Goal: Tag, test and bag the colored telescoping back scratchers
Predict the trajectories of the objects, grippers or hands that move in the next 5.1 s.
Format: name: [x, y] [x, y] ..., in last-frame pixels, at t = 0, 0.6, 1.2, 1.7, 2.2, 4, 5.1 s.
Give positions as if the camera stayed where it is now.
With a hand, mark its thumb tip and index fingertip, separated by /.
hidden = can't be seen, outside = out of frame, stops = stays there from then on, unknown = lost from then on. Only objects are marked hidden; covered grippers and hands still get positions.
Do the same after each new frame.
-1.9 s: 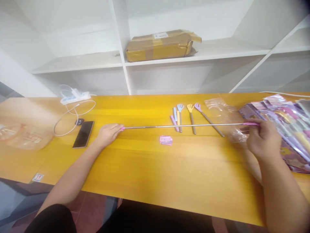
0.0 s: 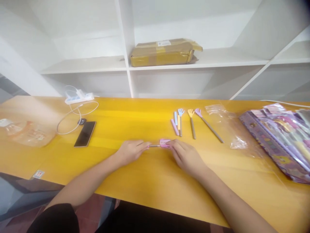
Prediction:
pink telescoping back scratcher: [155, 146] [154, 148] [155, 149] [162, 140] [193, 131] [187, 135] [194, 127]
left hand: [146, 148]/[149, 145] [148, 150]/[149, 147] [147, 150]/[149, 148] [134, 140]/[143, 138] [116, 126]/[116, 125] [116, 132]/[116, 131] [115, 128]/[117, 127]
right hand: [173, 149]/[163, 145] [169, 150]/[162, 147] [168, 150]/[162, 147] [193, 140]/[188, 140] [279, 138]/[287, 142] [265, 142]/[261, 137] [297, 131]/[278, 124]

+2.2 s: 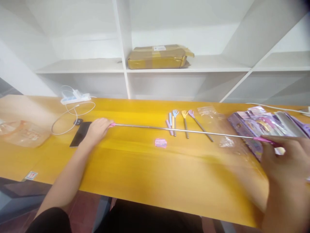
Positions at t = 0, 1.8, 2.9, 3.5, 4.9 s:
pink telescoping back scratcher: [186, 131] [181, 134] [187, 126] [151, 143] [148, 138]
left hand: [113, 125]/[113, 124] [114, 131]/[113, 131] [113, 127]/[115, 126] [145, 144]/[145, 143] [145, 140]/[146, 140]
right hand: [261, 137]/[267, 140] [249, 140]/[246, 137] [274, 131]/[260, 124] [168, 145]/[159, 141] [223, 133]/[237, 134]

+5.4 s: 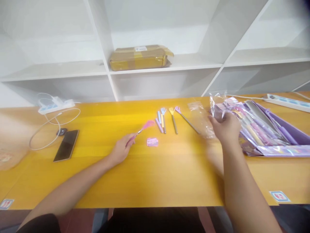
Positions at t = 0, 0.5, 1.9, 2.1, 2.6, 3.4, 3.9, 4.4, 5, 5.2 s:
pink telescoping back scratcher: [137, 133] [145, 142] [162, 144] [159, 147] [155, 148] [166, 169] [160, 160] [161, 144] [158, 146] [158, 147]
clear plastic sleeve bag: [218, 109] [138, 145] [127, 136] [129, 139] [131, 141] [137, 138] [126, 137] [113, 140] [119, 141] [119, 141]
left hand: [133, 141]/[137, 137] [149, 158]/[149, 152] [132, 143]/[133, 144] [142, 153]/[139, 146] [145, 155]/[144, 152] [141, 155]/[146, 143] [135, 139]/[140, 142] [132, 138]/[134, 142] [137, 143]/[138, 144] [138, 144]/[139, 145]
right hand: [207, 116]/[214, 119] [144, 157]/[145, 152] [151, 147]/[152, 149] [148, 150]/[150, 153] [146, 154]/[147, 155] [155, 154]/[153, 155] [156, 153]/[150, 149] [161, 143]/[166, 149] [159, 145]/[162, 150] [159, 146]/[160, 150]

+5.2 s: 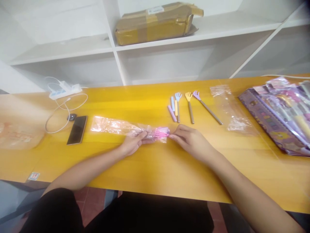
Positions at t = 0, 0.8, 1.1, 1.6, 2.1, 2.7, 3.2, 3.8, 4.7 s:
pink telescoping back scratcher: [170, 136] [165, 137] [164, 138] [160, 139] [157, 138] [152, 138] [150, 131] [146, 134] [144, 136]
clear plastic sleeve bag: [126, 128] [122, 132] [119, 134] [111, 125] [116, 123] [119, 122] [122, 122] [136, 129] [140, 134]
left hand: [147, 132]/[147, 133] [153, 139]/[155, 136] [155, 142]/[155, 138] [151, 137]/[148, 136] [151, 137]/[149, 137] [151, 138]/[154, 137] [143, 129]/[142, 125] [154, 149]/[158, 144] [158, 164]/[162, 160]
right hand: [171, 136]/[171, 139] [167, 138]/[164, 138] [165, 138]/[162, 139] [161, 142]/[165, 146] [162, 140]/[167, 150] [158, 143]/[157, 145] [170, 140]/[163, 138] [162, 147]/[160, 146] [160, 165]/[154, 158]

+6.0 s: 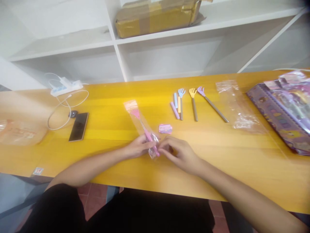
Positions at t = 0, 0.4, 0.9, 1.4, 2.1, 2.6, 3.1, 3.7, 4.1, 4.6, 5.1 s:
pink telescoping back scratcher: [147, 133] [147, 132] [147, 130] [148, 129] [148, 132] [149, 133] [150, 141] [152, 169] [152, 175] stops
clear plastic sleeve bag: [143, 128] [143, 126] [143, 124] [142, 121] [145, 127] [146, 128] [149, 135] [153, 165] [153, 172] stops
small pink paper tag: [165, 129] [165, 129] [165, 129] [165, 129] [165, 129] [165, 129] [165, 129] [165, 129] [165, 129] [168, 129] [157, 147]
left hand: [156, 143]/[159, 140] [159, 156]/[162, 139] [162, 154]/[161, 148] [160, 148]/[159, 151] [160, 155]/[162, 161] [160, 153]/[160, 161] [146, 125]/[148, 124] [151, 132]/[154, 126] [152, 141]/[158, 134] [153, 141]/[157, 135] [154, 140]/[158, 133]
right hand: [161, 150]/[160, 153] [160, 149]/[162, 152] [160, 148]/[161, 150] [160, 145]/[164, 145] [159, 150]/[162, 162] [161, 149]/[155, 160] [157, 165]/[157, 168] [169, 131]/[167, 124] [170, 130]/[171, 128] [169, 129]/[175, 129] [165, 147]/[163, 149]

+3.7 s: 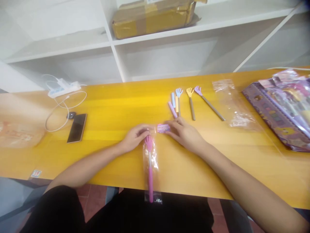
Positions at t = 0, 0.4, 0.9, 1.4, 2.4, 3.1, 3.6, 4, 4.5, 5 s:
pink telescoping back scratcher: [150, 168] [151, 175] [151, 175] [151, 177] [153, 176] stops
clear plastic sleeve bag: [151, 165] [152, 172] [152, 172] [152, 172] [154, 171] stops
small pink paper tag: [163, 128] [163, 129] [166, 129] [155, 147] [163, 124] [161, 125] [159, 127] [156, 133] [156, 135] [158, 135]
left hand: [150, 132]/[152, 126] [151, 141]/[156, 134] [151, 140]/[156, 135] [152, 140]/[156, 132] [152, 144]/[156, 132] [148, 138]/[157, 125] [142, 133]/[155, 125] [143, 134]/[156, 124] [144, 134]/[158, 125] [149, 139]/[155, 120]
right hand: [166, 131]/[165, 124] [168, 129]/[169, 127] [167, 129]/[172, 129] [163, 147]/[161, 148] [165, 128]/[168, 128] [166, 127]/[169, 127] [165, 129]/[165, 127] [164, 132]/[160, 130] [161, 137]/[154, 130] [165, 131]/[161, 128]

